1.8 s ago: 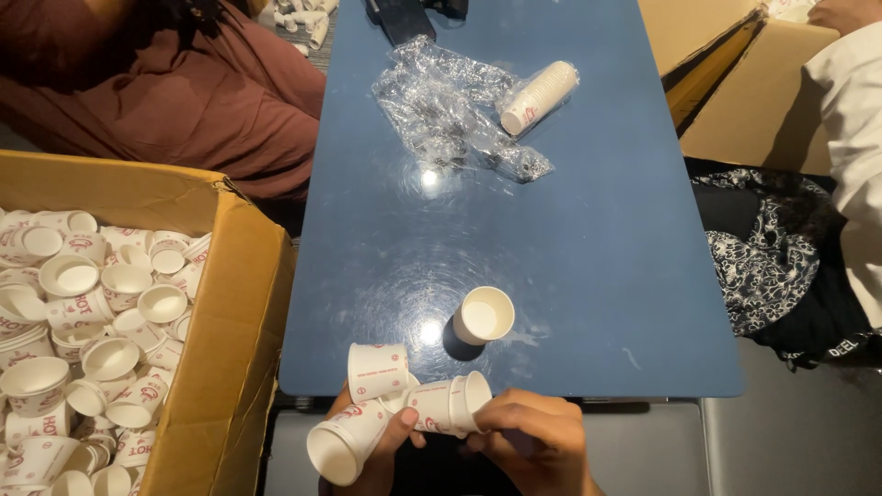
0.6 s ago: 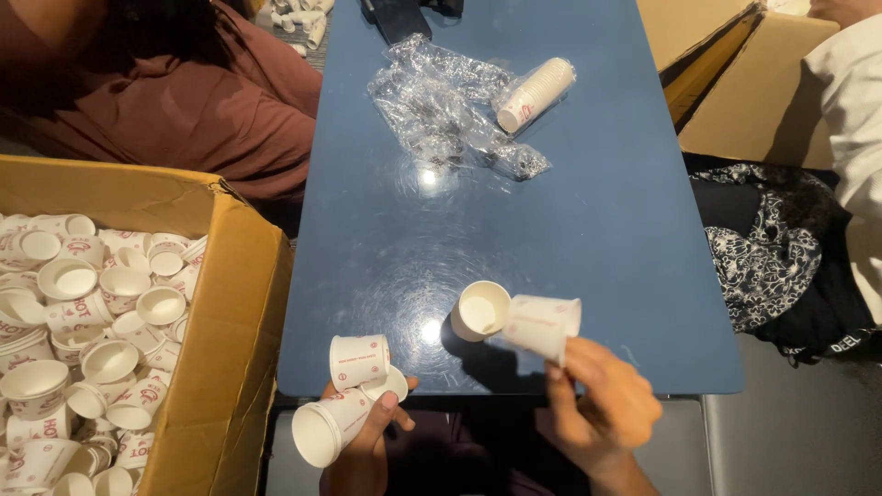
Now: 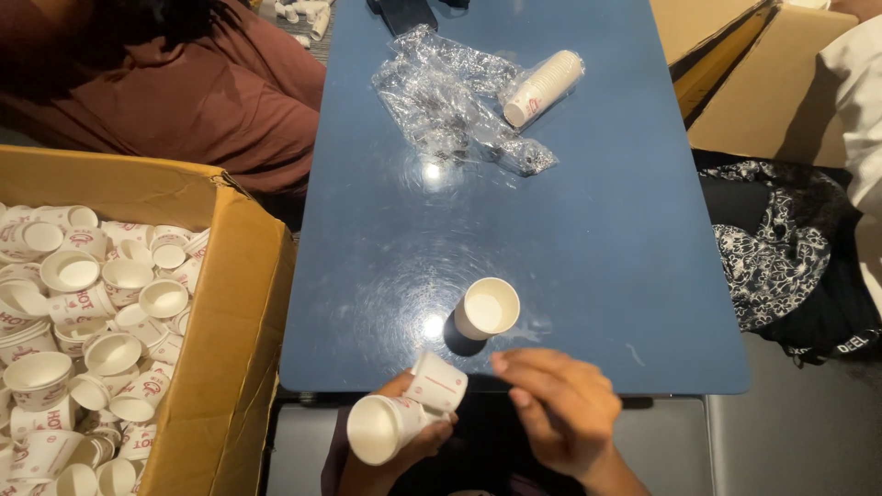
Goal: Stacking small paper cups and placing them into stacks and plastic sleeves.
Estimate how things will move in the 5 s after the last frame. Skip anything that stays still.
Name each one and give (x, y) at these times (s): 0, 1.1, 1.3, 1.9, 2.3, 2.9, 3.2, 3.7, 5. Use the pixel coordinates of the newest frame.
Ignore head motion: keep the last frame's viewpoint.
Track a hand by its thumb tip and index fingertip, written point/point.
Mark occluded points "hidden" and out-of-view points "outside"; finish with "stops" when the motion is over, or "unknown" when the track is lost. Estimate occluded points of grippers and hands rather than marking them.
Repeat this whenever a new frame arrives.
stack of white paper cups: (487, 309) (487, 309) (487, 309) (487, 309) (487, 309) (487, 309) (487, 309) (487, 309) (412, 310)
clear plastic sleeve: (496, 136) (496, 136) (496, 136) (496, 136) (496, 136) (496, 136) (496, 136) (496, 136) (511, 174)
bunch of white paper cups: (404, 411) (418, 442) (439, 432) (437, 413) (439, 412) (422, 406) (395, 387) (576, 354) hidden
white paper cup: (382, 427) (415, 448) (442, 435) (524, 309) (490, 309) hidden hidden hidden hidden
left hand: (442, 418)/(438, 378) (461, 424)/(446, 409) (470, 426)/(457, 391) (466, 425)/(440, 383) (468, 419)/(439, 379) (445, 406)/(430, 374) (417, 402)/(387, 376) (491, 362)/(433, 302) (381, 296)/(405, 270)
right hand: (504, 378)/(496, 360) (478, 451)/(472, 435) (443, 457)/(433, 451) (542, 337)/(527, 321) (482, 443)/(479, 410) (525, 336)/(507, 315) (507, 361)/(506, 345) (548, 378)/(557, 367) (530, 257)/(534, 242)

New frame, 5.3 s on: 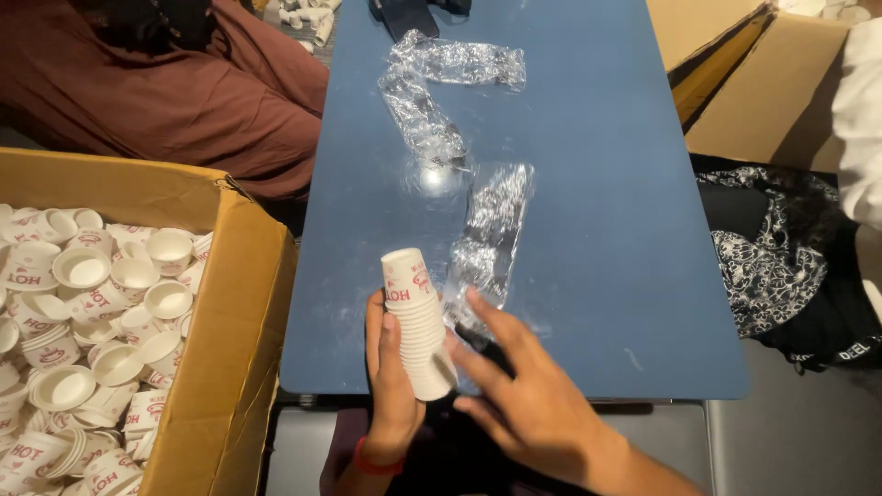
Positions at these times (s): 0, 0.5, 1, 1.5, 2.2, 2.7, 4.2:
stack of white paper cups: (418, 324) (603, 351) (650, 358) (611, 394) (591, 392) (581, 404) (504, 378)
clear plastic sleeve: (489, 245) (482, 249) (438, 249) (394, 242) (399, 285) (373, 287) (449, 251)
left hand: (388, 316)/(405, 289) (488, 349)/(494, 309) (431, 310)/(440, 289) (505, 299)/(493, 273) (490, 295)/(451, 267) (466, 286)/(466, 243) (509, 372)/(529, 347)
right hand: (461, 394)/(447, 337) (573, 403)/(592, 319) (710, 443)/(650, 319) (621, 357)/(587, 316) (586, 360)/(562, 324) (573, 362)/(546, 324) (484, 411)/(512, 375)

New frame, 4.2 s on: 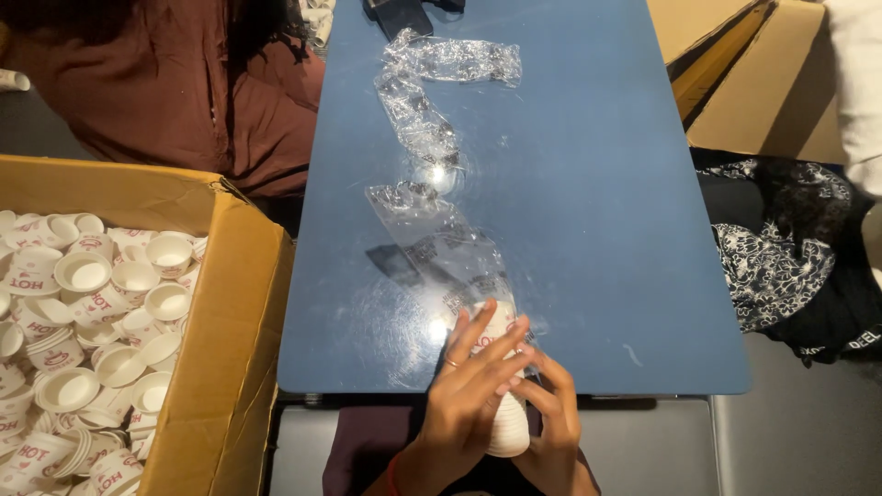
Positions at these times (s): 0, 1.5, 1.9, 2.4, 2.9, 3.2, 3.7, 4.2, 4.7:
stack of white paper cups: (499, 379) (475, 336) (467, 335) (454, 330) (455, 340) (473, 341) (480, 332) (446, 311) (458, 332)
clear plastic sleeve: (444, 251) (470, 298) (472, 307) (458, 312) (456, 330) (470, 330) (482, 337) (455, 326) (462, 341)
left hand: (504, 372)/(525, 348) (471, 387)/(466, 376) (444, 372)/(436, 371) (437, 373)/(423, 375) (441, 379)/(424, 369) (477, 407)/(459, 382) (521, 457)/(515, 455) (492, 418)/(477, 388) (475, 386)/(462, 355)
right hand: (481, 412)/(509, 375) (499, 395)/(512, 370) (476, 396)/(486, 382) (445, 436)/(461, 442) (451, 408)/(480, 369) (491, 392)/(506, 374) (516, 382)/(530, 383) (514, 392)/(510, 376) (508, 404)/(493, 399)

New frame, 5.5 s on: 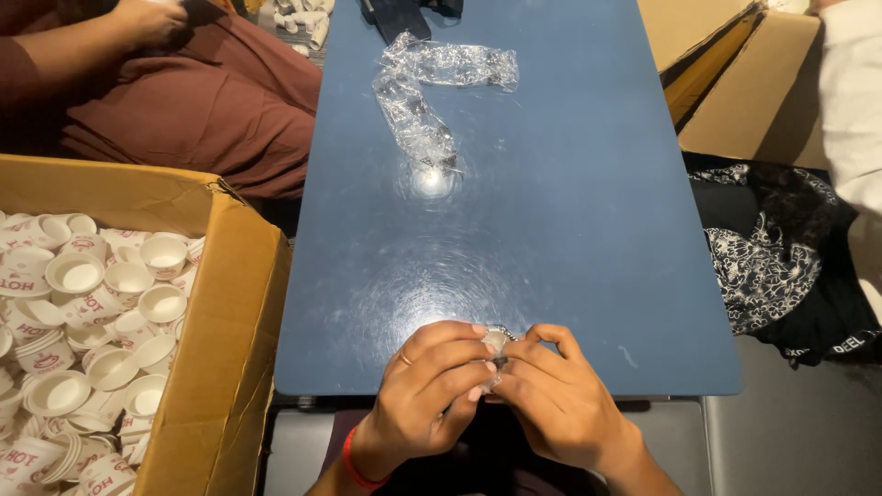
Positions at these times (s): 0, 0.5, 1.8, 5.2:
stack of white paper cups: (492, 350) (492, 351) (631, 363) hidden
clear plastic sleeve: (492, 350) (492, 351) (631, 363) hidden
left hand: (484, 378)/(483, 361) (521, 421)/(491, 366) (438, 382)/(397, 319) unknown
right hand: (498, 387)/(493, 380) (495, 393)/(494, 388) (621, 422)/(684, 413) (436, 430)/(442, 382)

